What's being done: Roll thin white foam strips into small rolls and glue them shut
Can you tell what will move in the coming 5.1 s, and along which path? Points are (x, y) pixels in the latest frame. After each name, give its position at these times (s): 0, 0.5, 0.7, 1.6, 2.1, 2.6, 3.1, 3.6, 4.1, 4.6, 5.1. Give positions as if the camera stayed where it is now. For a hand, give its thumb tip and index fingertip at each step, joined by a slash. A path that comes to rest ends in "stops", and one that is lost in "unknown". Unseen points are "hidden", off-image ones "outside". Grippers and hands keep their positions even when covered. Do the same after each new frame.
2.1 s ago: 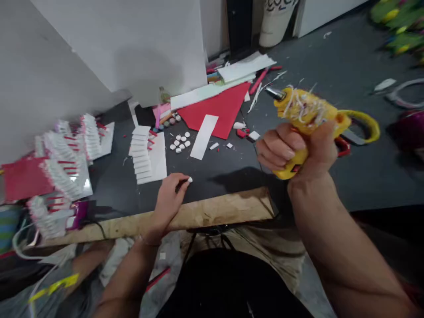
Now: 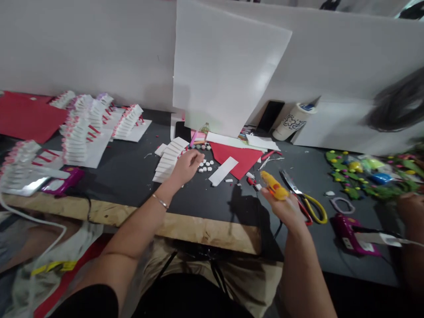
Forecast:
yellow hot glue gun: (276, 187) (264, 189) (262, 190) (266, 193) stops
small white foam roll: (213, 185) (213, 185) (213, 185) (208, 184) (217, 177) (217, 177) (217, 177) (215, 176) (216, 176) (218, 177) (222, 173)
left hand: (201, 157)/(201, 164) (211, 137)/(212, 144) (202, 134)/(201, 143) (200, 142)/(199, 148) (216, 162)/(210, 166) (216, 179)/(217, 177) (214, 180)/(217, 179) (216, 177)/(212, 176) (214, 176)/(212, 176) (217, 178)/(212, 177) (197, 156)/(197, 161)
right hand: (260, 189)/(265, 195) (256, 196)/(265, 193) (248, 191)/(250, 180) (213, 187)/(209, 186) (217, 181)/(216, 177) (219, 182)/(219, 177) (217, 182)/(219, 181) (215, 183)/(217, 180) (215, 182)/(217, 177) (215, 182)/(216, 179) (221, 179)/(220, 175)

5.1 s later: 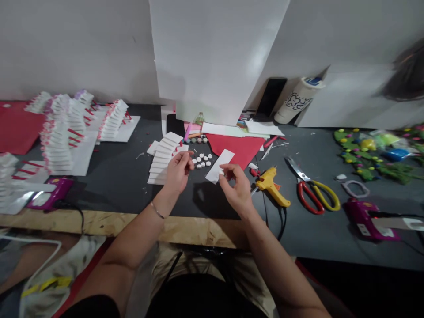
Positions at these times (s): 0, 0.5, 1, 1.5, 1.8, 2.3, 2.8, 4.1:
small white foam roll: (222, 170) (205, 153) hidden hidden hidden hidden hidden hidden
white foam strip: (220, 165) (220, 165) (220, 165) (220, 165) (220, 165) (220, 165) (220, 155) (211, 207)
left hand: (191, 153)/(192, 158) (180, 153)/(180, 171) (213, 177)/(209, 183) (208, 165)/(214, 163) (206, 148)/(213, 149) (214, 158)/(208, 163) (212, 164)/(211, 163) (189, 209)/(193, 210)
right hand: (221, 177)/(220, 172) (205, 155)/(202, 152) (221, 186)/(217, 186) (270, 199)/(276, 187) (275, 197)/(274, 188) (288, 196)/(290, 187) (285, 197)/(290, 186) (232, 213)/(223, 212)

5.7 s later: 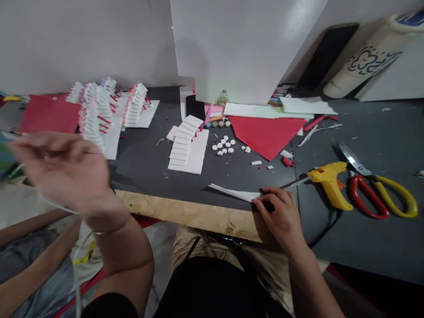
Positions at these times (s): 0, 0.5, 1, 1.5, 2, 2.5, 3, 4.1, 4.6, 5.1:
right hand: (255, 198)/(258, 201) (256, 200)/(258, 200) (246, 197)/(242, 192) (240, 197)/(237, 197) (260, 201)/(258, 207) (273, 203)/(269, 189) (250, 199)/(248, 198) (259, 194)/(264, 201) (262, 194)/(268, 189) (263, 206)/(260, 196)

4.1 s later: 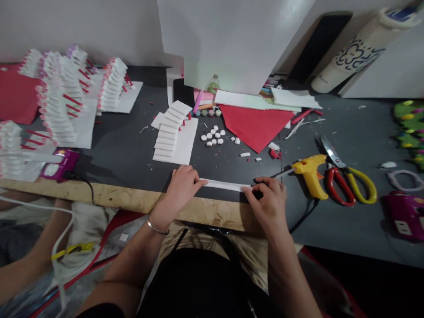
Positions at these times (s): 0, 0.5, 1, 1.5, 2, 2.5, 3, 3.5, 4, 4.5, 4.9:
left hand: (205, 182)/(196, 187) (206, 185)/(210, 180) (238, 212)/(236, 187) (219, 205)/(217, 182) (210, 185)/(212, 184) (207, 179)/(206, 182) (205, 179)/(205, 180) (202, 181)/(205, 183) (200, 181)/(203, 183) (203, 185)/(201, 183) (207, 179)/(202, 182)
right hand: (245, 187)/(250, 193) (248, 186)/(254, 182) (249, 198)/(247, 188) (228, 210)/(234, 186) (238, 195)/(232, 187) (235, 186)/(234, 191) (236, 186)/(234, 188) (241, 189)/(236, 190) (248, 198)/(236, 191) (246, 200)/(240, 193) (241, 187)/(244, 195)

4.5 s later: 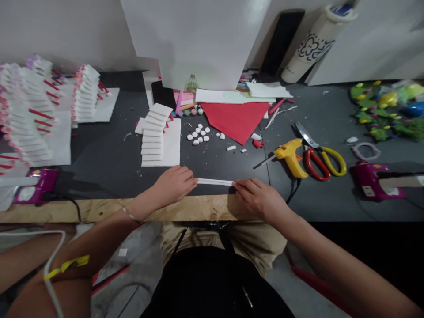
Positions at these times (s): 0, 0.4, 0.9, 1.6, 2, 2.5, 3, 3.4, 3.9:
left hand: (196, 185)/(193, 183) (199, 178)/(195, 182) (198, 179)/(195, 181) (199, 179)/(202, 181) (197, 181)/(203, 184) (193, 184)/(199, 185) (191, 184)/(199, 186) (189, 183)/(194, 186) (196, 181)/(194, 182)
right hand: (238, 192)/(231, 186) (232, 181)/(236, 187) (233, 181)/(233, 184) (233, 181)/(226, 183) (235, 184)/(226, 186) (237, 188)/(225, 186) (239, 192)/(225, 187) (239, 193)/(226, 186) (229, 185)/(230, 189)

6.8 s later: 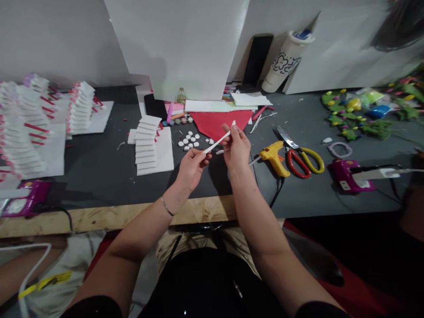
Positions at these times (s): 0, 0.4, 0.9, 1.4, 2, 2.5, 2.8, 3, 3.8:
white foam strip: (217, 142) (223, 140) (223, 139) (216, 139) (212, 136) (213, 130) (219, 129) (229, 128) (216, 130)
left hand: (206, 154)/(200, 157) (208, 156)/(204, 153) (210, 155)/(209, 152) (202, 150)/(206, 157) (202, 147)/(205, 151) (200, 146)/(202, 151) (207, 151)/(207, 158) (210, 156)/(211, 158) (200, 156)/(203, 156)
right hand: (232, 125)/(230, 129) (234, 124)/(230, 127) (233, 124)/(231, 130) (223, 126)/(224, 134) (215, 128)/(209, 132) (201, 138)/(199, 141) (213, 130)/(210, 137) (223, 126)/(220, 133) (209, 134)/(210, 143)

